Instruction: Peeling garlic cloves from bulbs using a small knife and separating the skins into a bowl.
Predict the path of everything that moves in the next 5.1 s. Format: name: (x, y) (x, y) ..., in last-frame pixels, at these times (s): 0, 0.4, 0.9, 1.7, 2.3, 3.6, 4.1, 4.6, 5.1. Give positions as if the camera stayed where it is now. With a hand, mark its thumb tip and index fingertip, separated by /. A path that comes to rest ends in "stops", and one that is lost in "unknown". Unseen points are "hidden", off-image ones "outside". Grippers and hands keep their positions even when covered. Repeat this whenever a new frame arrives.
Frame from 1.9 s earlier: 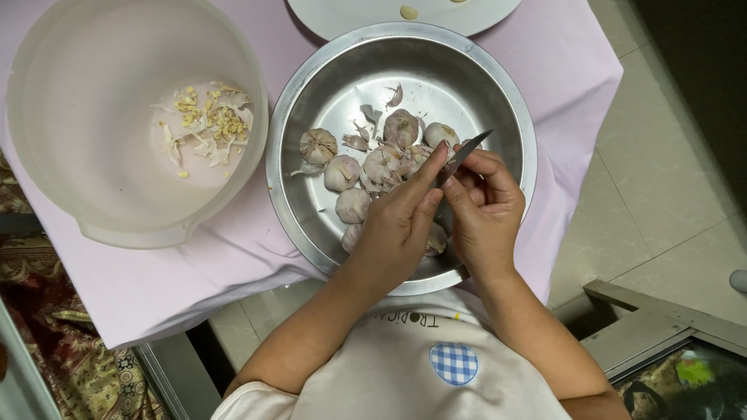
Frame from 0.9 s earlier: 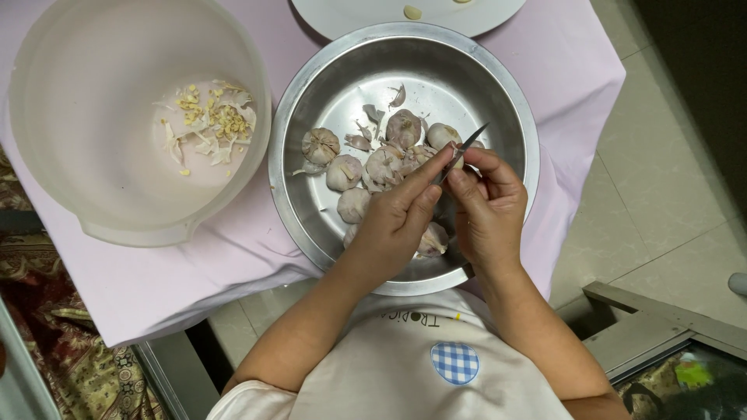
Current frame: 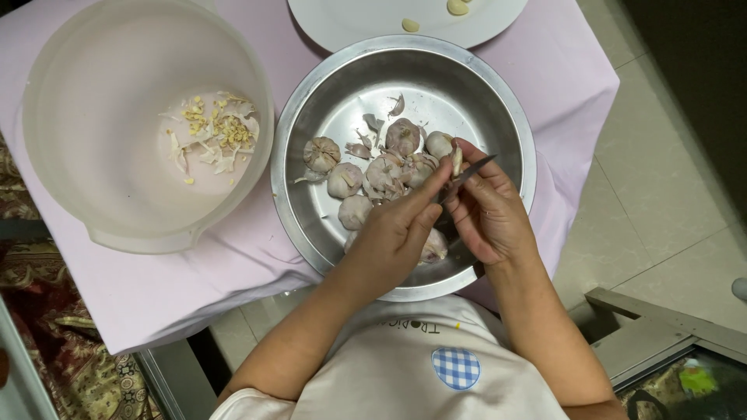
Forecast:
plump garlic clove: (456, 161) (457, 160) (457, 157) (458, 170) (459, 167) (462, 167) (464, 161) (469, 162) (463, 179)
left hand: (435, 209)/(451, 160) (436, 208)/(454, 163) (430, 205)/(454, 166) (432, 208)/(455, 167) (431, 205)/(456, 166) (441, 209)/(458, 157) (434, 206)/(462, 167) (440, 194)/(466, 158) (427, 190)/(455, 166)

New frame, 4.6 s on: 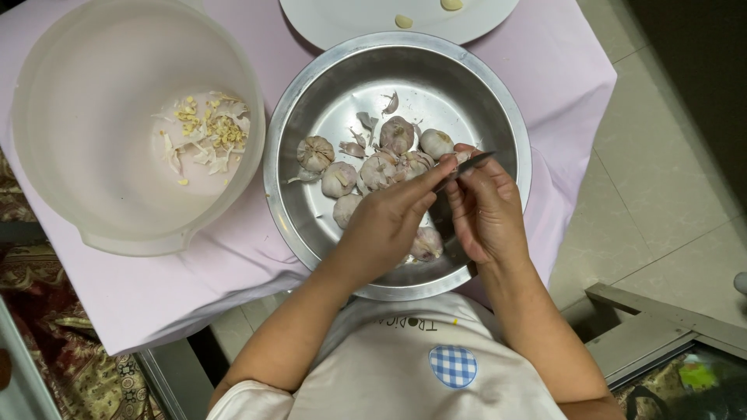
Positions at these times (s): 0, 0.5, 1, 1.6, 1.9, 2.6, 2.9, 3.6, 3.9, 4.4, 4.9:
small knife with green handle: (455, 173) (447, 174) (442, 172) (428, 164) (423, 158) (423, 154) (434, 162) (432, 163) (441, 176) (392, 144) (459, 188)
plump garlic clove: (462, 161) (457, 178) (455, 179) (452, 177) (441, 184) (449, 180) (448, 175) (453, 176) (457, 172) (465, 167) (460, 172)
left hand: (432, 194)/(457, 157) (419, 190)/(447, 165) (410, 196)/(436, 170) (400, 193)/(427, 160) (434, 189)/(425, 169) (433, 181)/(432, 183) (429, 179)/(426, 180) (425, 181)/(422, 181) (432, 191)/(429, 191) (378, 183)/(379, 153) (442, 211)/(457, 156)
right hand: (462, 168)/(460, 150) (460, 176)/(452, 155) (456, 188)/(452, 164) (457, 177)/(455, 162) (434, 193)/(443, 175) (452, 186)/(452, 160) (457, 182)/(453, 160) (451, 187)/(455, 157) (444, 184)/(446, 161) (458, 175)/(470, 154) (449, 181)/(466, 172)

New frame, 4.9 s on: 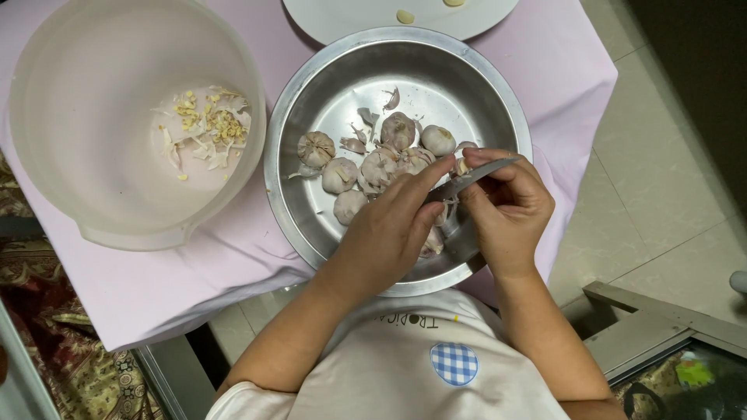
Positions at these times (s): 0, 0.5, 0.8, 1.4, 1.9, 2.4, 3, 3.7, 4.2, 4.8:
small knife with green handle: (462, 182) (446, 169) (448, 172) (439, 163) (469, 180) (421, 148) (455, 179) (440, 165) (462, 184) (459, 180)
left hand: (445, 205)/(461, 150) (425, 191)/(447, 155) (431, 197)/(454, 157) (411, 191)/(428, 151) (440, 209)/(464, 167) (406, 179)/(416, 137) (440, 197)/(455, 146) (419, 190)/(435, 144) (442, 202)/(465, 163) (438, 196)/(456, 167)
right hand: (451, 176)/(469, 167) (460, 174)/(473, 161) (463, 176)/(477, 157) (478, 174)/(474, 151) (477, 182)/(466, 149) (473, 180)/(471, 149) (477, 174)/(472, 148) (475, 178)/(466, 158) (463, 182)/(464, 158) (456, 181)/(460, 160)

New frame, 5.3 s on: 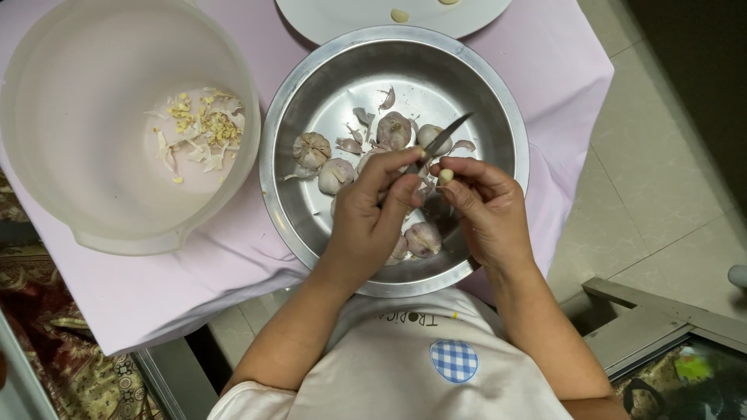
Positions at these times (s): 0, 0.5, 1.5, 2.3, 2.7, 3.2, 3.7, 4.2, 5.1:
small knife with green handle: (428, 152) (455, 179) (457, 170) (390, 149) (392, 143) (406, 159) (411, 154) (428, 166) (441, 139)
plump garlic clove: (446, 176) (462, 159) (459, 164) outside outside stops
partial garlic bulb with long stem: hidden hidden hidden (468, 179) (468, 179) (460, 194) (431, 178) (423, 188) (423, 152)
left hand: (413, 178)/(424, 149) (438, 199)/(448, 151) (437, 190)/(448, 162) (380, 170)/(391, 154) (376, 170)/(388, 151) (397, 183)/(399, 167) (428, 196)/(421, 164) (416, 197)/(421, 170) (418, 162)/(419, 132)
right hand: (445, 181)/(446, 160) (468, 169)/(464, 147) (459, 172)/(458, 153) outside outside (471, 205)/(462, 185) (433, 203)/(435, 146) (428, 202)/(433, 161) (423, 159)/(427, 121)

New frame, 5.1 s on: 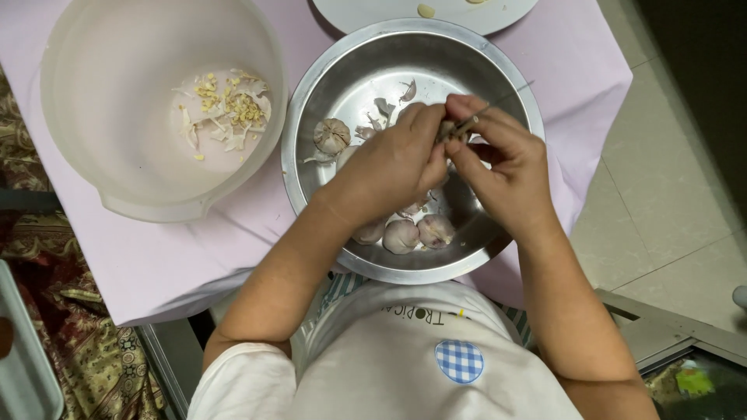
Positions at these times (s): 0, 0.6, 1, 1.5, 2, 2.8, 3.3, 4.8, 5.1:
small knife with green handle: (465, 125) (436, 103) (428, 110) (409, 109) (458, 121) (417, 115) (440, 123) (453, 155) (455, 157)
partial garlic bulb with long stem: (451, 132) (440, 128) (440, 142) (449, 150) (452, 142) (447, 157) (456, 151) (496, 141) (498, 143)
left hand: (441, 146)/(443, 119) (417, 139)/(427, 114) (429, 135)/(438, 126) (418, 143)/(424, 132) (443, 151)/(441, 133) (438, 149)/(433, 136) (452, 151)/(445, 137) (460, 176)/(463, 165) (456, 179)/(465, 161)
right hand: (446, 144)/(452, 106) (438, 133)/(445, 102) (448, 144)/(449, 110) (462, 150)/(459, 120) (452, 159)/(453, 130) (443, 166)/(453, 129) (452, 163)/(461, 133) (504, 144)/(504, 120) (510, 145)/(513, 124)

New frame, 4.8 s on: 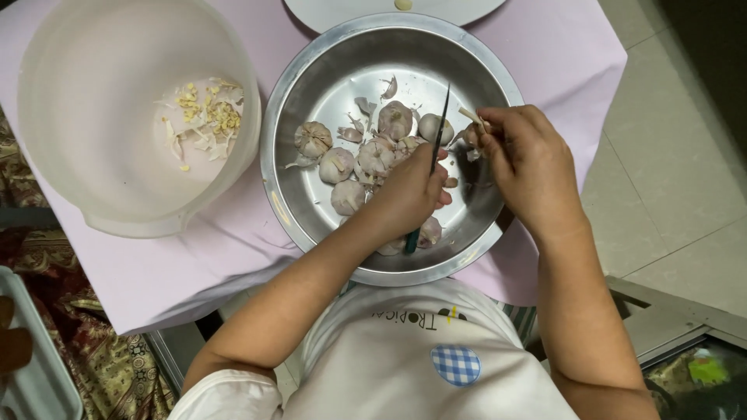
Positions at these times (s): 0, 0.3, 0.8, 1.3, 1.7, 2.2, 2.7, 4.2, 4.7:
small knife with green handle: (435, 152) (438, 154) (392, 107) (392, 134) (429, 155) (438, 168) (445, 172) (435, 165) (401, 153)
partial garlic bulb with long stem: (473, 138) (478, 138) (465, 121) stops
slender garlic clove: hidden (463, 185) (463, 185) (431, 161) (447, 159) (446, 162) (450, 166) (458, 161) (455, 156)
purplish garlic bulb: (394, 120) (394, 120) (344, 90) stops
left hand: (443, 173)/(448, 162) (439, 177)/(449, 157) (393, 123)/(410, 105) (387, 147)/(404, 131) (410, 181)/(423, 146) (412, 194)/(429, 157) (416, 196)/(437, 166) (422, 182)/(439, 166) (391, 173)/(402, 145)
right hand: (483, 139)/(481, 115) (491, 139)/(494, 117) (456, 160)/(460, 152) (425, 171)/(429, 154) (442, 161)/(454, 145) (442, 167)/(455, 154) (449, 173)/(458, 159) (449, 168)/(461, 146) (458, 161)/(458, 133)

